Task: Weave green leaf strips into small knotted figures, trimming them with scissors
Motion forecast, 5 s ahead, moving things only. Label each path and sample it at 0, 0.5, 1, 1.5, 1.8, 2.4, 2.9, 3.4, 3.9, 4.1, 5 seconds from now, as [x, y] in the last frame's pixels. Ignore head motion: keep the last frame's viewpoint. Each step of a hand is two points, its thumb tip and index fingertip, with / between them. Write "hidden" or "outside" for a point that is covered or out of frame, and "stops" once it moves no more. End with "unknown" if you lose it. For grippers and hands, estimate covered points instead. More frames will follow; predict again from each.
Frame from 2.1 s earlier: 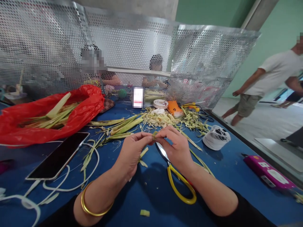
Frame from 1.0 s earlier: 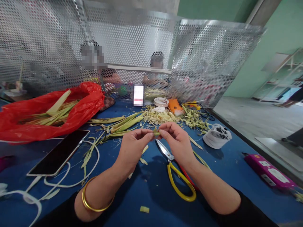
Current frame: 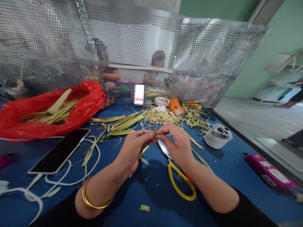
left hand: [128, 134]/[126, 136] [128, 136]/[130, 136] [126, 134]/[128, 137] [127, 133]/[130, 137] [126, 132]/[126, 140] [126, 132]/[125, 143] [125, 127]/[128, 137] [127, 132]/[127, 132] [128, 132]/[126, 133] [128, 132]/[125, 133] [108, 134]/[108, 131]
right hand: [130, 134]/[129, 137] [130, 133]/[130, 129] [130, 133]/[130, 138] [131, 133]/[130, 137] [130, 136]/[126, 135] [130, 137]/[126, 138] [131, 133]/[128, 134] [128, 133]/[129, 137] [128, 135]/[128, 137] [128, 135]/[127, 137] [133, 130]/[134, 133]

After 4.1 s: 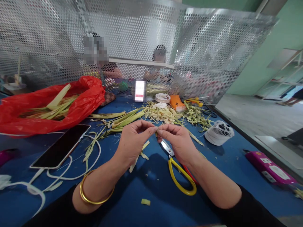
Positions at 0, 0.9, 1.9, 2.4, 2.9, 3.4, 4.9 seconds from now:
scissors with yellow and red handles: [171, 156] [171, 156] [171, 156] [174, 159] [197, 182] [241, 188] [215, 151]
small green leaf piece: [156, 132] hidden [195, 146] [199, 146] [201, 146] [204, 146] [183, 136]
left hand: [129, 128]/[126, 129] [109, 130]/[108, 127] [155, 140]/[151, 145] [178, 137]/[174, 136] unknown
right hand: [129, 131]/[128, 133] [133, 126]/[135, 129] [156, 142]/[150, 140] [155, 171]/[149, 163] [189, 195]/[171, 170] [234, 202]/[232, 223] [187, 141]/[181, 149]

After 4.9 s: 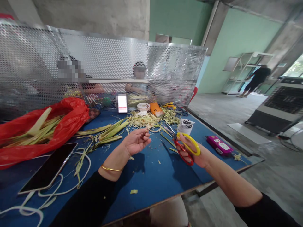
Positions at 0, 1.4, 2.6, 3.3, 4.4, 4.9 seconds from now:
woven leaf figure with pale wings: [131, 158] [131, 158] [125, 128] [123, 138] [119, 137] [120, 139]
scissors with yellow and red handles: [177, 138] [158, 156] stops
small green leaf piece: [147, 131] [137, 146] hidden hidden hidden hidden
left hand: [118, 130]/[118, 131] [110, 149]/[106, 155] [77, 131]/[79, 135] [99, 143]/[99, 147] [101, 143]/[101, 146] [100, 143]/[101, 145]
right hand: [150, 134]/[148, 141] [111, 153]/[112, 158] [105, 139]/[104, 141] [105, 141]/[102, 143] [101, 143]/[102, 139] [102, 145]/[101, 146]

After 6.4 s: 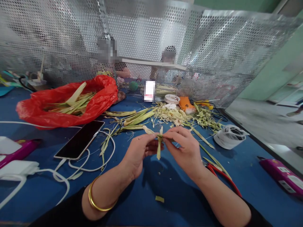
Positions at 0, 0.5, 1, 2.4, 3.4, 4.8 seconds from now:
left hand: [130, 134]/[133, 139] [132, 133]/[131, 135] [135, 140]/[134, 139] [137, 139]/[139, 140] [135, 136]/[132, 136] [136, 140]/[132, 139]
right hand: [138, 137]/[134, 139] [133, 143]/[128, 142] [134, 139]/[137, 141] [136, 135]/[134, 133] [136, 137]/[136, 139] [136, 139]/[134, 138]

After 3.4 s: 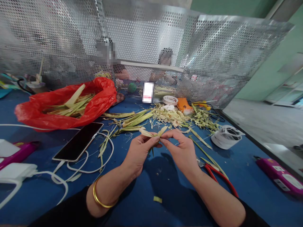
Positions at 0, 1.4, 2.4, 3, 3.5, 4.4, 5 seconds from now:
woven leaf figure with pale wings: [157, 137] [159, 141] [160, 149] [159, 142] [162, 143] [157, 139] [159, 142]
left hand: [132, 137]/[130, 137] [133, 141]/[130, 140] [132, 147]/[134, 154] [132, 143]/[131, 143] [134, 142]/[135, 145] [130, 138]/[127, 137] [133, 143]/[131, 141]
right hand: [134, 138]/[133, 140] [134, 140]/[132, 139] [138, 151]/[130, 154] [138, 143]/[133, 127] [135, 139]/[136, 144] [132, 139]/[134, 143] [132, 141]/[133, 135]

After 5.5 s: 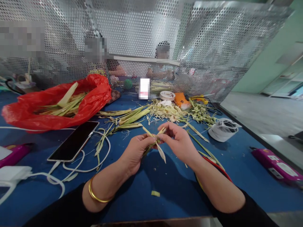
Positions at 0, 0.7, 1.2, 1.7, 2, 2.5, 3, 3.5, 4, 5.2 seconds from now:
woven leaf figure with pale wings: [156, 138] [157, 145] [156, 142] [156, 141] [154, 142] [155, 144] [156, 143] [155, 140] [156, 142] [153, 132]
right hand: [131, 135]/[129, 132] [132, 137]/[128, 141] [130, 136]/[130, 140] [129, 136]/[128, 141] [129, 137]/[127, 141] [132, 138]/[128, 142] [133, 137]/[130, 141] [131, 139]/[127, 138] [130, 137]/[129, 140] [146, 130]/[146, 134]

